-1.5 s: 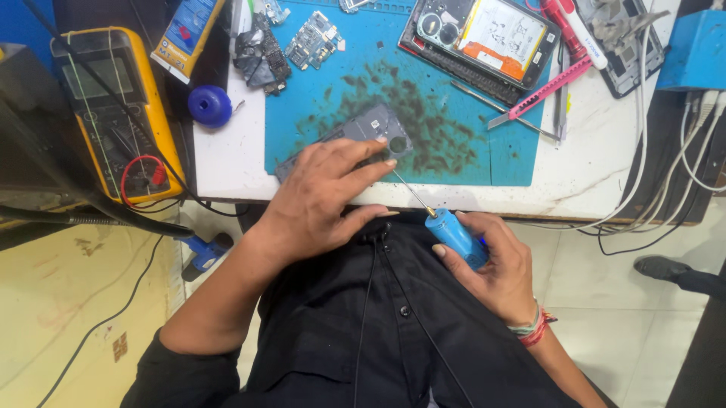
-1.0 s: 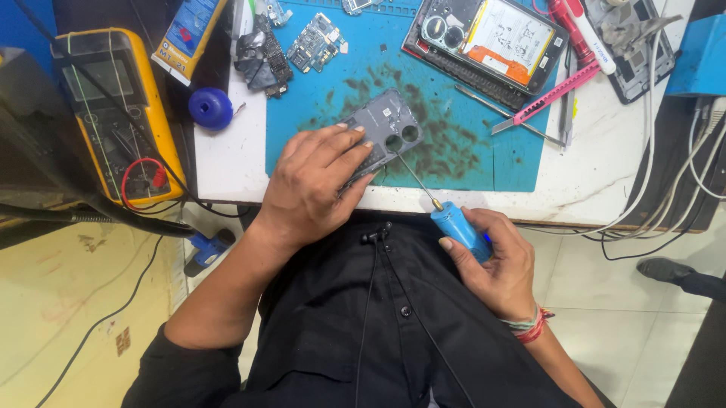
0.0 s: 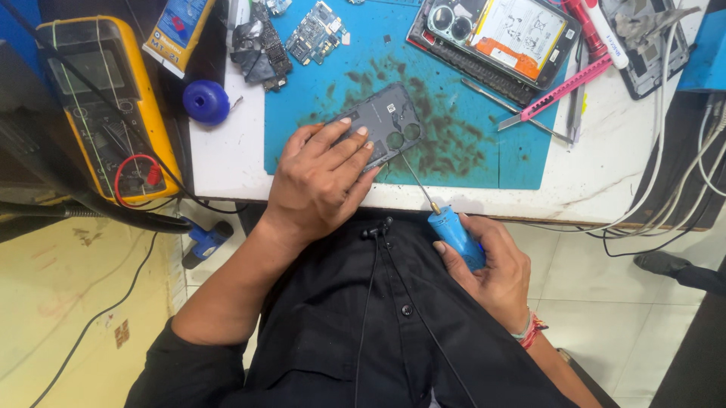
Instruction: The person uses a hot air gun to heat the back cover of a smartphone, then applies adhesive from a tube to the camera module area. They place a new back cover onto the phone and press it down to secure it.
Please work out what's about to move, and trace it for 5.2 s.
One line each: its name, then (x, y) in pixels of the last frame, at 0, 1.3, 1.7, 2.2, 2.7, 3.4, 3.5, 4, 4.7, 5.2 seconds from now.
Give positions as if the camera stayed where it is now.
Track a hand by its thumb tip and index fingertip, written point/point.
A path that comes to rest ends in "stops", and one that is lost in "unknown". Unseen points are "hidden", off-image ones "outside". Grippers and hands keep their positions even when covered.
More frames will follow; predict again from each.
blue rotary glue remover with metal rod: (456, 236) (447, 241) (447, 241) (444, 241) (443, 240) (442, 237) (440, 237) (453, 253) (467, 257) (484, 222)
left hand: (372, 170)/(368, 145) (372, 176)/(368, 147) (374, 177)/(369, 147) (374, 178)/(368, 148) (374, 178)/(369, 148) (374, 179)/(370, 148) (373, 180)/(370, 149) (376, 232)/(381, 209) (250, 190)/(252, 176) (369, 162)/(350, 91)
right hand: (439, 243)/(463, 221) (431, 249)/(452, 224) (431, 249)/(450, 225) (429, 250)/(448, 226) (428, 250)/(448, 224) (427, 248)/(443, 220) (427, 248)/(442, 221) (445, 273)/(452, 235) (463, 278)/(465, 238) (473, 236)/(491, 200)

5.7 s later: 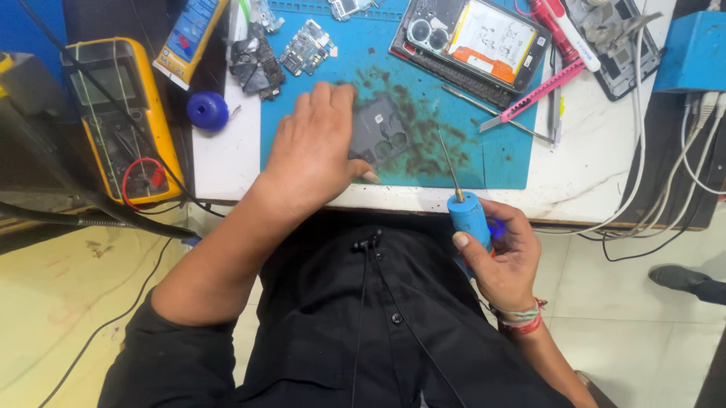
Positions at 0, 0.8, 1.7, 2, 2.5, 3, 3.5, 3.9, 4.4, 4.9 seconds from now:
gray phone back cover: (346, 141) (342, 114) (346, 131) (347, 131) (350, 130) (340, 139) stops
blue rotary glue remover with metal rod: (470, 224) (460, 227) (446, 238) stops
left hand: (370, 172)/(352, 93) (317, 130)/(349, 120) (319, 148)/(356, 131) (320, 146)/(359, 129) (324, 148)/(362, 132) (362, 137)/(389, 127) stops
right hand: (460, 237)/(478, 203) (445, 235)/(467, 206) (432, 242)/(454, 220) stops

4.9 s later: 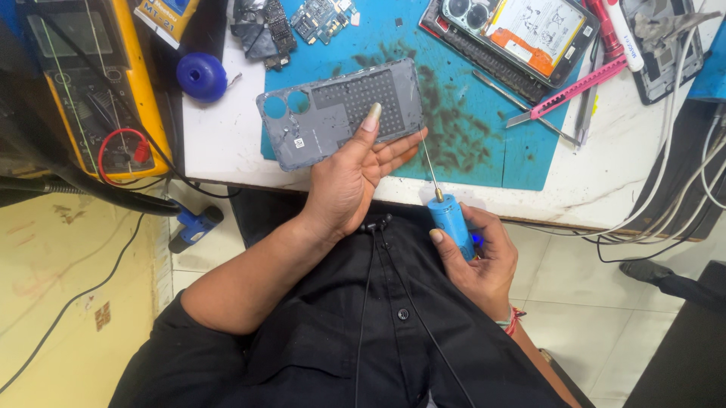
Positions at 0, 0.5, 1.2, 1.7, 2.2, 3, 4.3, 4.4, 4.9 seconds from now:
blue rotary glue remover with metal rod: (450, 227) (450, 226) (447, 226) (447, 226) (445, 225) (443, 224) (437, 227) stops
right hand: (436, 231)/(460, 207) (434, 232)/(458, 207) (432, 232)/(456, 206) (430, 232)/(454, 207) (430, 232)/(454, 206) (427, 232)/(454, 206) (419, 235)/(445, 207) stops

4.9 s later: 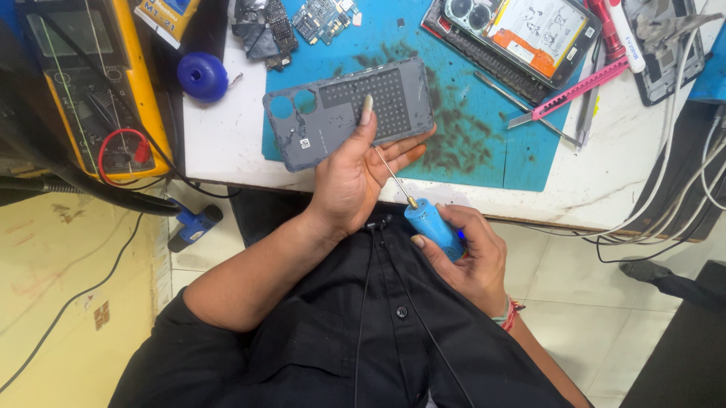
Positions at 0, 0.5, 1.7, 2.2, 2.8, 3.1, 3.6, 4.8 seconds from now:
gray phone back cover: (349, 114) (349, 115) (403, 136) (382, 91) (387, 88) stops
blue rotary glue remover with metal rod: (433, 229) (432, 230) (462, 202) (452, 219) (444, 221) (441, 220) (434, 220) (429, 220)
left hand: (364, 111)/(406, 99) (365, 112)/(406, 101) (402, 158)/(423, 140) (357, 117)/(392, 96) (357, 114)/(395, 92) (358, 111)/(396, 93) (354, 111)/(395, 92) (351, 108)/(389, 86)
right hand: (417, 238)/(443, 209) (415, 240)/(441, 209) (458, 204)/(468, 169) (436, 227)/(462, 200) (426, 228)/(453, 203) (424, 229)/(449, 203) (418, 227)/(443, 202) (410, 231)/(434, 202)

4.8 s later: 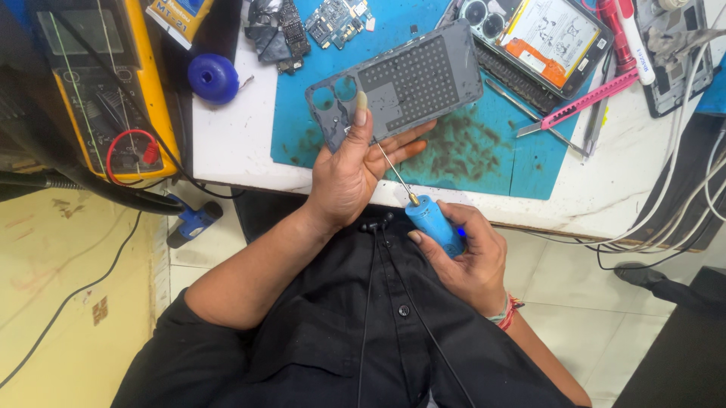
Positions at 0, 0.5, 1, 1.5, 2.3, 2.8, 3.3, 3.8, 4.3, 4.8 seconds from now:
left hand: (360, 111)/(398, 89) (356, 110)/(400, 90) (354, 108)/(398, 89) (351, 108)/(399, 87) (331, 105)/(398, 84) stops

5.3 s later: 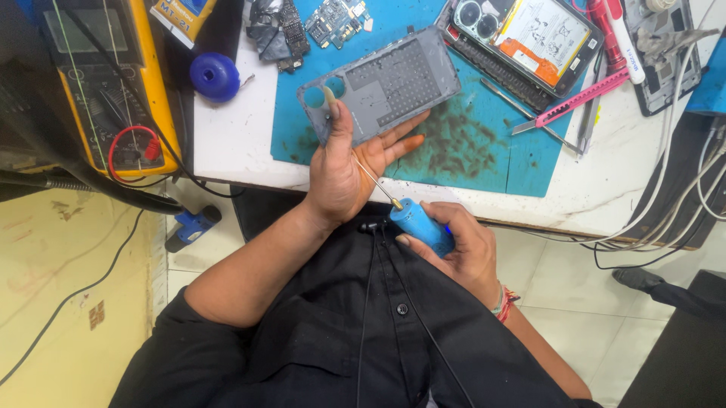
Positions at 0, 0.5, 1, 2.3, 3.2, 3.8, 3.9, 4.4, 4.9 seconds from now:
gray phone back cover: (379, 88) (389, 102) (393, 120) (396, 126) stops
blue rotary glue remover with metal rod: (421, 227) (467, 203) (475, 171) (473, 181) stops
left hand: (334, 105)/(394, 82) (373, 118)/(376, 65) (387, 139)/(379, 88) (392, 146)/(380, 92) (392, 146)/(381, 93) (394, 145)/(384, 92) stops
right hand: (402, 237)/(427, 208) (449, 209)/(480, 187) (457, 174)/(487, 156) (454, 183)/(486, 165) stops

